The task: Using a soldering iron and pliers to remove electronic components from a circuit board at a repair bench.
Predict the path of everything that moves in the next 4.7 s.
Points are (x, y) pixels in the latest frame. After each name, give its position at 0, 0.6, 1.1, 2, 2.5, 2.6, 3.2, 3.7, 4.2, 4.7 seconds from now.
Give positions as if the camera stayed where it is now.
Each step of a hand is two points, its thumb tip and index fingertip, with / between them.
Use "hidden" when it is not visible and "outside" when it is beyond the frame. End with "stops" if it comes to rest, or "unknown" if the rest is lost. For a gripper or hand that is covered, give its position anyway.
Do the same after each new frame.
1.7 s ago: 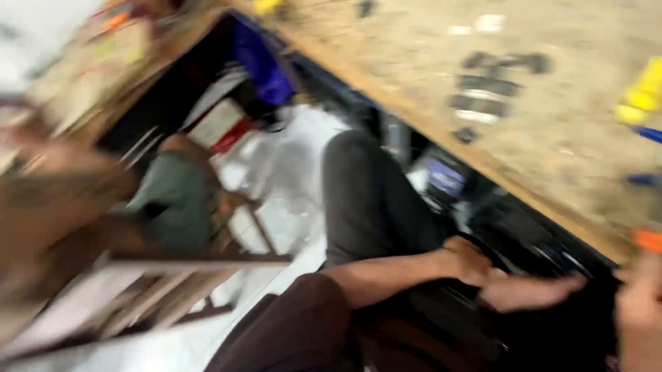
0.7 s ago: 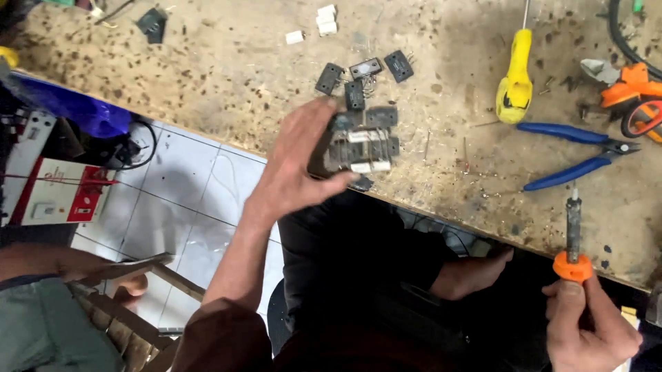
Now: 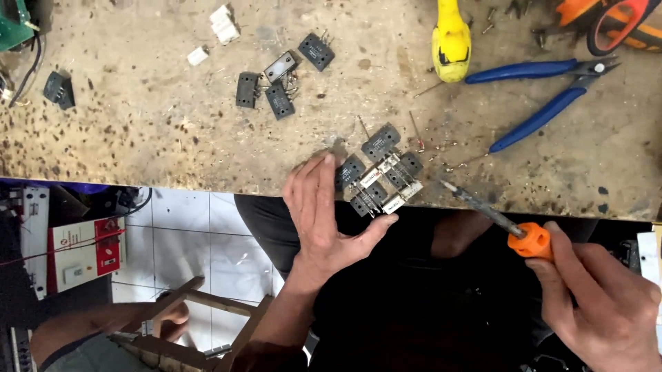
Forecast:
orange-handled soldering iron: (530, 240) (559, 241) (582, 242) (602, 246) (578, 241) (579, 240) (562, 229) (536, 240) (528, 240) (528, 237)
soldered assembly of black transistors and white resistors: (380, 174) (413, 199) (343, 194) (317, 154) (317, 154) (317, 154) (330, 163) (391, 170) (396, 166) (396, 169)
left hand: (399, 214)/(334, 160) (415, 238)/(361, 179) (357, 224)/(295, 178) (451, 197)/(452, 120) (426, 188)/(383, 128) (437, 180)/(398, 116) (335, 202)/(300, 151) (383, 208)/(373, 137) (392, 207)/(378, 136) (388, 207)/(379, 138)
right hand: (534, 258)/(550, 228) (561, 263)/(588, 235) (583, 260)/(610, 236) (605, 266)/(634, 245) (586, 258)/(608, 238) (587, 259)/(606, 238) (568, 236)/(583, 223) (542, 258)/(556, 230) (530, 263)/(548, 227) (535, 259)/(544, 221)

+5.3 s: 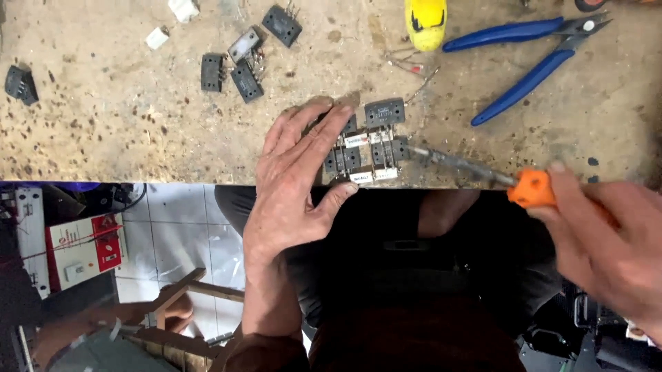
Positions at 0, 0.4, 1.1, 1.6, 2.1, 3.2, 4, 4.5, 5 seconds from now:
orange-handled soldering iron: (532, 188) (518, 204) (512, 204) (507, 210) (512, 211) (504, 212) (494, 213) (495, 217) (479, 213)
left hand: (360, 187)/(347, 111) (358, 187)/(347, 110) (363, 185)/(352, 112) (363, 187)/(352, 113) (363, 186)/(352, 111) (374, 191)/(355, 110) (375, 183)/(358, 107) stops
right hand: (540, 217)/(553, 174) (527, 229)/(537, 184) (519, 226)/(530, 186) (514, 233)/(524, 192) (516, 232)/(531, 191) (511, 235)/(522, 195) (509, 237)/(502, 195) (496, 242)/(518, 206) (497, 234)/(485, 222)

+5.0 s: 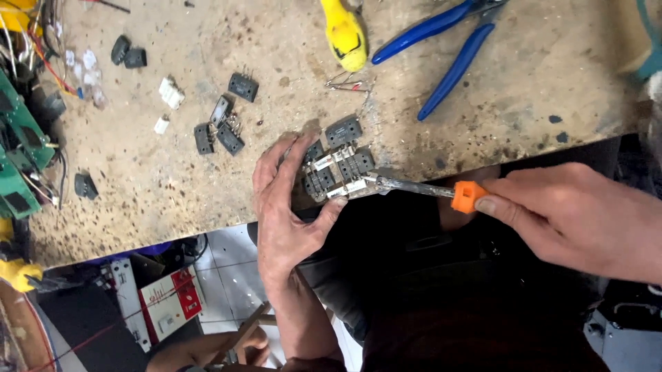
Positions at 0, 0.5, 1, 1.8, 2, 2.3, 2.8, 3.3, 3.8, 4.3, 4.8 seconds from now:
orange-handled soldering iron: (468, 196) (473, 195) (476, 203) (507, 165) (485, 202) (487, 194) (487, 184) (482, 190) (485, 190) (486, 184) (493, 194)
left hand: (345, 197)/(309, 138) (347, 197)/(307, 138) (352, 194)/(303, 137) (349, 192)/(305, 136) (352, 194)/(308, 135) (354, 183)/(319, 140) stops
right hand: (489, 214)/(479, 203) (477, 215)/(493, 181) (481, 222)/(496, 188) (511, 190)/(526, 153) (503, 230)/(504, 173) (501, 220)/(505, 171) (513, 206)/(510, 165) (509, 207)/(504, 172) (513, 208)/(503, 171) (512, 198)/(504, 160) (523, 220)/(509, 168)

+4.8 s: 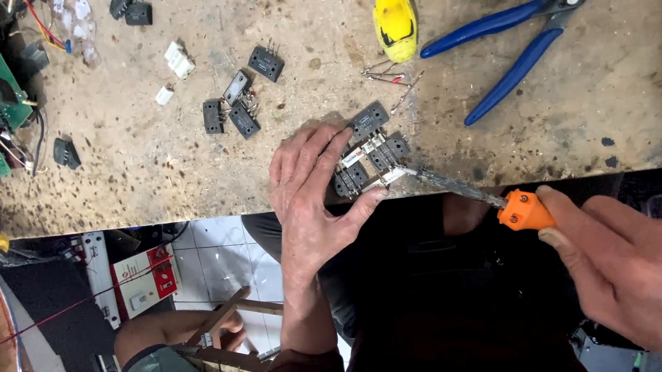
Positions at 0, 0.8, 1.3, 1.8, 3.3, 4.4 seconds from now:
orange-handled soldering iron: (522, 210) (512, 213) (516, 207) (514, 208) (503, 215) (503, 214)
soldered assembly of black transistors and white resistors: (366, 152) (368, 153) (367, 151) (366, 153) (377, 174) (377, 174)
blue-handled cutting pliers: (501, 49) (501, 49) (501, 49) (501, 49) (501, 49) outside
left hand: (386, 189)/(349, 134) (388, 190)/(351, 133) (387, 191)/(351, 134) (387, 192)/(350, 135) (526, 56)/(511, 11) outside
right hand: (552, 240)/(543, 186) (541, 239)/(530, 198) (536, 223)/(543, 191) (543, 226)/(542, 195) (528, 249)/(534, 195) (526, 249)/(529, 202)

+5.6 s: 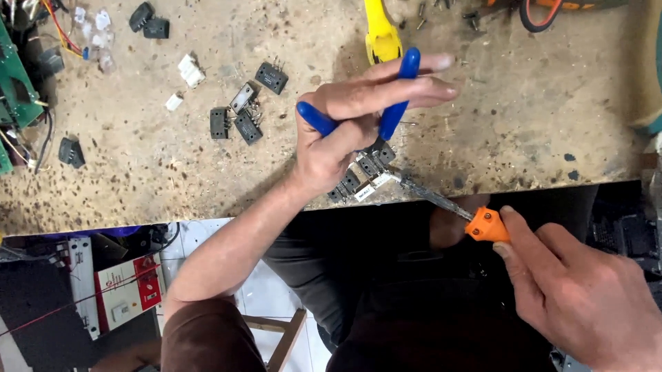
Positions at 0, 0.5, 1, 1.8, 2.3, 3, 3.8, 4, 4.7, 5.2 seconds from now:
orange-handled soldering iron: (486, 224) (485, 226) (484, 225) (484, 224) (483, 226) (490, 227) (485, 226) (484, 226) (474, 229) (471, 229)
blue-handled cutting pliers: (362, 119) (352, 101) (364, 119) (352, 124) (335, 112) (332, 145) (342, 155) (338, 154) (338, 142) (338, 133)
left hand: (381, 129)/(431, 94) (372, 98)/(373, 81) (384, 113)/(413, 101) (363, 112)/(349, 111) (327, 88)/(314, 85) (326, 143)/(329, 126) (336, 157)/(343, 144) (343, 147)/(332, 144) (338, 139)/(324, 134) (341, 130)/(327, 118)
right hand: (505, 256)/(507, 210) (503, 254)/(506, 212) (503, 252)/(507, 210) (505, 253)/(506, 212) (504, 254)/(505, 213) (506, 249)/(513, 213) (505, 252)/(504, 213) (504, 252)/(506, 214) (486, 253)/(493, 220) (478, 250)/(494, 218)

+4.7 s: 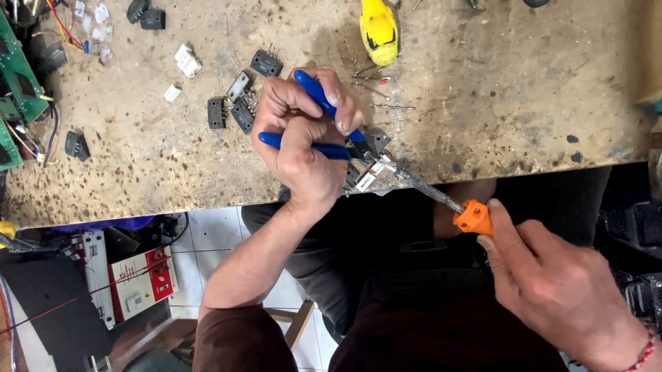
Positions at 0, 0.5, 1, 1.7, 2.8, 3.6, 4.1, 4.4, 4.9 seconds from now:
orange-handled soldering iron: (473, 217) (470, 217) (469, 217) (464, 224) (458, 224) (435, 239) stops
blue-handled cutting pliers: (327, 128) (327, 119) (332, 113) (324, 127) (322, 123) (318, 135) stops
left hand: (327, 125)/(311, 120) (330, 116)/(315, 104) (336, 108)/(321, 95) (323, 123)/(308, 117) (323, 120)/(302, 111) (314, 132)/(292, 123) (312, 133)/(287, 124) stops
right hand: (485, 241)/(492, 207) (477, 238)/(492, 205) (475, 239)/(492, 204) (471, 248)/(484, 214) (460, 246)/(477, 213) (434, 269)/(449, 231) (430, 263)/(448, 247) (431, 265)/(449, 239) (432, 272)/(440, 234)

